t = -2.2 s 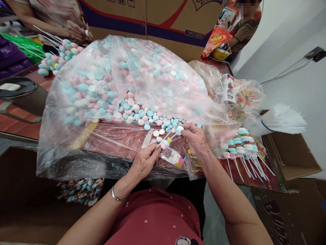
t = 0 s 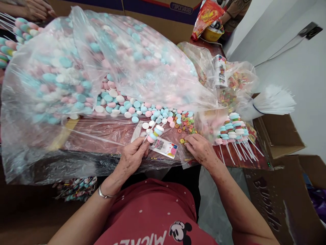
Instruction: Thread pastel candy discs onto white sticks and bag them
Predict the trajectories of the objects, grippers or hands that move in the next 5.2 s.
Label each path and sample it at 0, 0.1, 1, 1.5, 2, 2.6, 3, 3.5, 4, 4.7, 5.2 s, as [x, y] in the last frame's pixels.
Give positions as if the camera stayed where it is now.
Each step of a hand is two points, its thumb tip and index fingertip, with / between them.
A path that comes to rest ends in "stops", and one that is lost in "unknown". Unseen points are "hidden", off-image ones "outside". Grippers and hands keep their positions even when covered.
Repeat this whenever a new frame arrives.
white stick for white candies: [153, 127] [153, 126] hidden hidden hidden [147, 124] hidden hidden hidden [164, 128] [162, 127]
blue and white candy disc pair: [159, 130] [159, 130] [165, 134] [162, 138] [155, 130] [153, 126] [154, 126] [154, 127] [154, 127] [164, 134] [163, 133]
yellow-green gummy ring: hidden hidden [173, 128] [165, 136] [158, 125] [156, 121] [157, 121] [157, 122] [158, 122] [169, 131] [168, 129]
pink candy disc pair: hidden hidden hidden hidden [170, 121] [171, 120] [169, 128] [173, 134] [171, 136] [175, 125] [172, 125]
left hand: [149, 142]/[147, 152] [149, 142]/[147, 152] [152, 145]/[155, 148] [152, 146]/[154, 149] [146, 141]/[147, 150] [146, 139]/[146, 150] [147, 140]/[146, 150] [147, 140]/[146, 151] [147, 140]/[145, 151] [151, 145]/[154, 147] [151, 143]/[154, 147]
right hand: [187, 141]/[182, 140] [187, 143]/[182, 142] [173, 129]/[174, 126] [165, 138]/[163, 136] [184, 131]/[182, 130] [172, 122]/[170, 118] [172, 128]/[170, 132] [177, 132]/[174, 134] [173, 138]/[170, 140] [177, 124]/[181, 124] [171, 126]/[173, 122]

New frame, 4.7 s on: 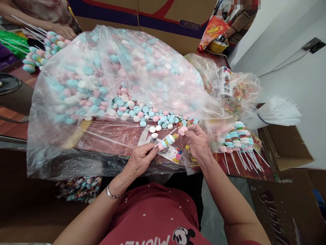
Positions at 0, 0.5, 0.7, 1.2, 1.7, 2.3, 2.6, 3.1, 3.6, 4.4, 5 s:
white stick with pink, blue and white candies: [166, 143] [165, 142] [165, 141] [164, 141] [164, 138] [177, 143] [195, 150] [234, 133] [244, 134] hidden hidden
white stick for white candies: [171, 133] [169, 132] [168, 133] [165, 133] [163, 131] [169, 139] [175, 154] [171, 139] [157, 138] [142, 129] [146, 128]
blue and white candy disc pair: [170, 140] [170, 138] [169, 138] [167, 138] [166, 136] [179, 142] [193, 151] hidden hidden hidden hidden
yellow-green gummy ring: [175, 136] [174, 135] [173, 135] [169, 136] [169, 133] [182, 139] [197, 148] hidden hidden hidden hidden
pink candy disc pair: [182, 131] [179, 131] [177, 132] [172, 133] [172, 130] [188, 137] [204, 144] hidden hidden hidden hidden
left hand: [158, 149]/[161, 151] [158, 147]/[160, 151] [157, 148]/[160, 152] [157, 147]/[156, 155] [157, 145]/[156, 153] [168, 152]/[167, 157] [178, 160]/[177, 160] [166, 151]/[168, 151] [157, 147]/[155, 147] [145, 135]/[144, 135] [144, 137]/[145, 140]
right hand: [184, 130]/[188, 130] [179, 132]/[180, 128] [177, 134]/[177, 129] [174, 137]/[169, 130] [173, 138]/[172, 121] [175, 147]/[176, 136] [187, 158]/[185, 147] [230, 139]/[233, 131] [235, 153]/[244, 139] [172, 139]/[164, 140] [172, 135]/[166, 134]

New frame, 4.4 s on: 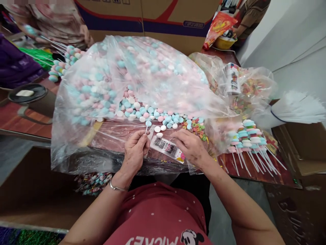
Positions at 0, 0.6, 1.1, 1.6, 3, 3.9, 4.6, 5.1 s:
white stick for white candies: [147, 129] [150, 128] [155, 129] [156, 131] [157, 131] [168, 133] [170, 142] [169, 142]
white candy disc pair: hidden hidden [174, 129] [174, 128] [178, 140] [178, 139] [183, 133] [180, 133]
left hand: [149, 134]/[148, 134] [148, 136]/[150, 140] [152, 139]/[152, 142] [152, 140]/[152, 146] [153, 141]/[153, 146] [157, 144]/[159, 148] [160, 149]/[163, 153] [161, 149]/[162, 154]
right hand: [175, 138]/[168, 139] [176, 135]/[170, 134] [177, 134]/[173, 135] [180, 131]/[174, 129] [181, 140]/[176, 139] [182, 140]/[176, 141] [183, 134]/[184, 131] [180, 136]/[178, 131]

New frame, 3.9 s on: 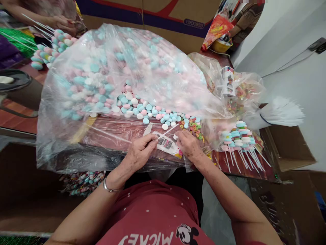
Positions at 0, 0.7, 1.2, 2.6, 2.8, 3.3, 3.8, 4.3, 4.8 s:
white stick for white candies: [167, 131] [169, 140] [168, 140] [166, 139] [166, 136] [164, 135] [165, 136] [166, 136] [169, 138]
white candy disc pair: [176, 137] [182, 132] [179, 132] [173, 130] [164, 138] [161, 138] [162, 138] [163, 138] [166, 141]
left hand: [156, 141]/[158, 146] [158, 147]/[161, 151] [159, 147]/[161, 152] [160, 146]/[162, 149] [160, 145]/[161, 149] [158, 143]/[157, 151] [158, 144]/[157, 151] [158, 144]/[158, 150] [160, 146]/[161, 150]
right hand: [179, 139]/[174, 139] [182, 133]/[183, 129] [179, 134]/[176, 129] [176, 135]/[168, 126] [168, 141]/[159, 133] [191, 134]/[186, 132] [190, 137]/[186, 139] [188, 132]/[183, 134] [182, 129]/[182, 126]

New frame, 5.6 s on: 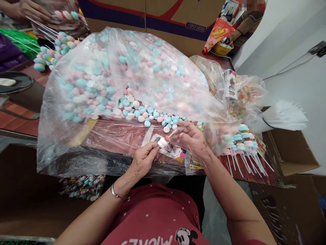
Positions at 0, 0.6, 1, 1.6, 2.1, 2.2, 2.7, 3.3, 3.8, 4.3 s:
white stick for white candies: [167, 140] [160, 135] [160, 134] [161, 136] [162, 137] [162, 137] [169, 140] [168, 139] [167, 139] [164, 140]
white candy disc pair: [162, 143] [158, 138] [158, 138] [159, 138] [160, 139] [160, 139] [166, 143] [165, 142] [164, 141] [162, 142]
red-orange gummy ring: [168, 138] [162, 133] [162, 132] [163, 133] [164, 134] [164, 133] [171, 138] [170, 138] [169, 137] hidden
white candy disc pair: hidden hidden hidden [175, 135] [172, 136] [172, 137] [180, 128] [178, 129] [173, 131] [167, 138]
right hand: [177, 135]/[176, 125] [177, 128]/[173, 125] [170, 136]/[168, 135] [175, 133]/[171, 132] [173, 138]/[168, 137] [174, 138]/[169, 137] [182, 129]/[183, 126] [179, 132]/[175, 125] [175, 134]/[170, 125] [168, 144]/[161, 131]

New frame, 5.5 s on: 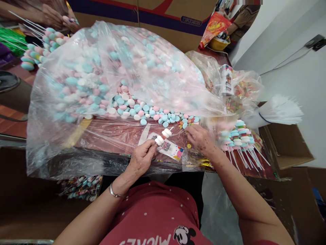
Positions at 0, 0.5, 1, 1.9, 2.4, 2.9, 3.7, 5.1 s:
white stick for white candies: [163, 137] [164, 138] [166, 139] [164, 142] [160, 137] [154, 133] [154, 133] [162, 136]
white candy disc pair: [159, 141] [160, 141] [162, 142] [160, 143] [156, 141] [152, 136] [152, 136] [158, 139]
red-orange gummy ring: [163, 137] [164, 137] [166, 138] [162, 138] [160, 138] [154, 133] [154, 133] [162, 136]
white candy disc pair: [167, 133] [168, 134] [170, 135] [167, 140] [162, 134] [155, 128] [156, 128] [165, 132]
orange gummy ring: hidden hidden [179, 128] [171, 139] [166, 130] [158, 123] [159, 123] [169, 127]
blue candy disc pair: hidden hidden hidden hidden hidden [174, 134] [164, 125] [174, 121]
left hand: [156, 146]/[155, 153] [156, 146]/[155, 153] [157, 147]/[158, 153] [157, 148]/[158, 153] [155, 145]/[154, 153] [151, 141]/[151, 149] [151, 141]/[151, 150] [156, 144]/[155, 151]
right hand: [189, 132]/[185, 134] [186, 137]/[183, 139] [179, 130]/[178, 128] [170, 141]/[168, 138] [167, 118]/[165, 116] [175, 136]/[171, 136] [166, 125]/[162, 124] [173, 122]/[175, 120]

